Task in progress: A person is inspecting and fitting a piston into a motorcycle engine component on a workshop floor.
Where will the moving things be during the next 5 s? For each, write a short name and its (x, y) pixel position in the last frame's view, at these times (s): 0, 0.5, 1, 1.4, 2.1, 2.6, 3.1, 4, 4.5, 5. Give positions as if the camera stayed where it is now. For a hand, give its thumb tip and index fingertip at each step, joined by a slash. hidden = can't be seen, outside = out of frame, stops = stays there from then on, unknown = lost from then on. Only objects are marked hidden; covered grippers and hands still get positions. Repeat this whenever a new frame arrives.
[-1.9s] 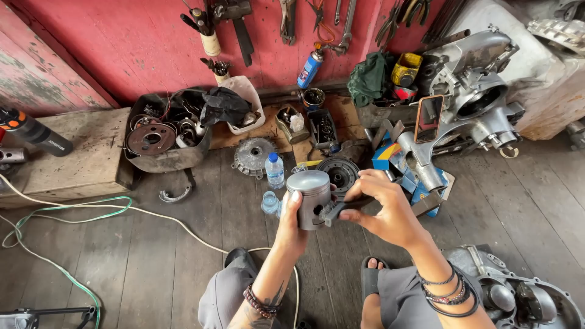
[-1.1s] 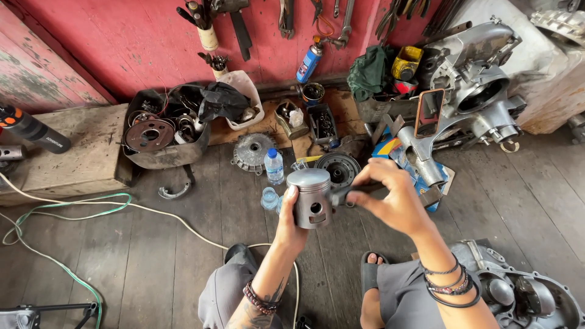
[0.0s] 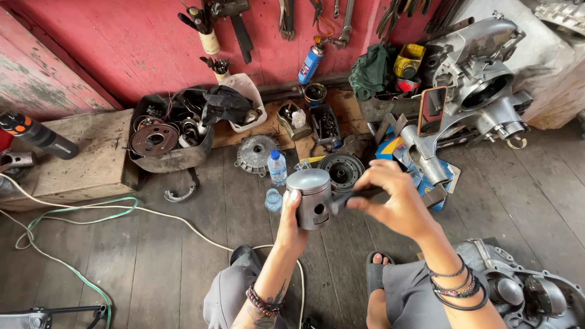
silver metal piston: (310, 197) (309, 198) (310, 196) (307, 198) (303, 195) (296, 202) stops
folded dark sandpaper: (349, 199) (349, 196) (340, 208) (338, 193) (337, 213) (331, 208) (323, 220) (318, 225) (327, 206) (317, 222)
left hand: (294, 191)/(308, 176) (294, 192)/(308, 174) (301, 195)/(304, 175) (302, 198)/(301, 168) (293, 179)/(287, 165) (273, 190)/(295, 175) (273, 192)/(290, 178) (275, 193)/(293, 179) stops
right hand: (347, 206)/(357, 193) (349, 199)/(359, 192) (337, 213)/(347, 205) (340, 195)/(342, 186) (330, 213)/(332, 209) (324, 208)/(331, 210) (313, 222)/(323, 220) (311, 230)/(319, 224) (322, 212)/(329, 206) (312, 227)/(321, 223)

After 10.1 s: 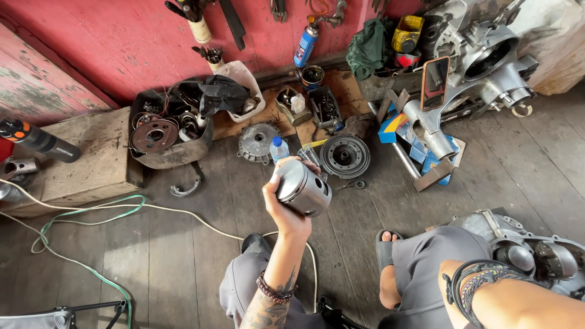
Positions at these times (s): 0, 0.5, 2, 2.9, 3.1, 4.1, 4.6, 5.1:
silver metal piston: (303, 188) (300, 186) (295, 170) (289, 174) (291, 172) (299, 176) stops
folded dark sandpaper: hidden hidden (324, 170) (311, 193) (327, 169) (330, 175) (320, 195) (331, 187)
left hand: (275, 177)/(298, 159) (271, 175)/(294, 157) (284, 153)/(287, 143) (285, 158)/(284, 146) (290, 160)/(289, 147) (301, 162)/(295, 148) stops

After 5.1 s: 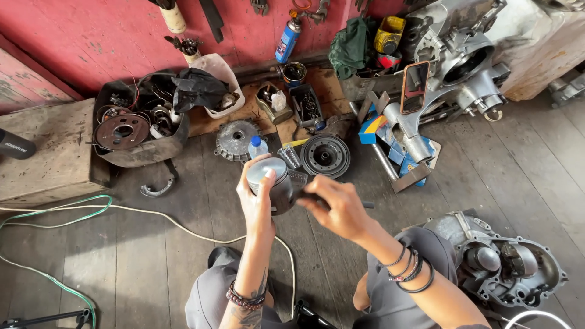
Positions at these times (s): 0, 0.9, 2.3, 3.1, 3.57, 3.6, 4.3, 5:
left hand: (273, 172)/(270, 156) (274, 172)/(276, 157) (280, 170)/(281, 156) (274, 163)/(269, 152) (267, 159)/(264, 152) (268, 159)/(265, 152) (269, 161)/(266, 154) (278, 162)/(276, 154)

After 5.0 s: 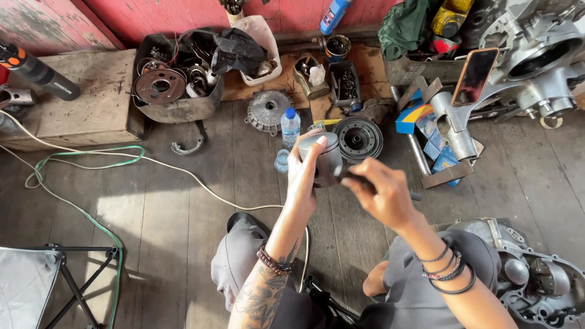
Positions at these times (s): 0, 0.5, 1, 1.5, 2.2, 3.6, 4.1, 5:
silver metal piston: (322, 158) (328, 160) (335, 162) (346, 166) (348, 169) (347, 170) (348, 168) (352, 171)
folded dark sandpaper: (349, 176) (356, 169) (378, 152) (368, 177) (363, 169) (360, 171) (363, 165) (374, 155)
left hand: (324, 139)/(321, 130) (335, 143)/(326, 131) (355, 162)/(341, 133) (355, 182)/(357, 137) (356, 183)/(361, 141) (357, 179)/(359, 144) stops
right hand: (346, 175)/(352, 171) (351, 175)/(357, 172) (377, 156)/(379, 155) (366, 175)/(369, 174) (370, 177)/(376, 178) (367, 183)/(374, 182) (370, 176)/(377, 176) (377, 164)/(384, 165)

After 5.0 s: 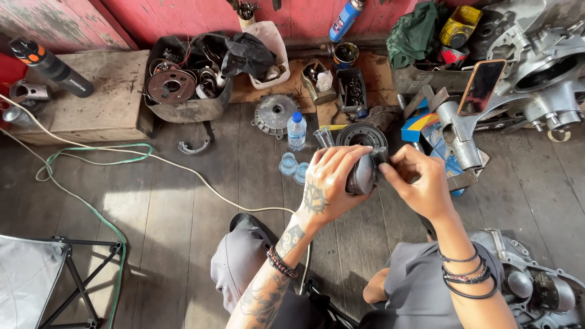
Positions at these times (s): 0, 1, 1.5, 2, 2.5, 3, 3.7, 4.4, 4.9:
folded dark sandpaper: (381, 159) (374, 169) (380, 164) (372, 181) (375, 165) (380, 158) (379, 157) (374, 167) (380, 162)
right hand: (384, 168)/(391, 170) (381, 176)/(387, 176) (383, 171)/(390, 169) (377, 186)/(381, 184) (381, 175)/(385, 175) (382, 170)/(387, 171) (383, 170)/(386, 170) (379, 177)/(385, 174) (383, 173)/(387, 171)

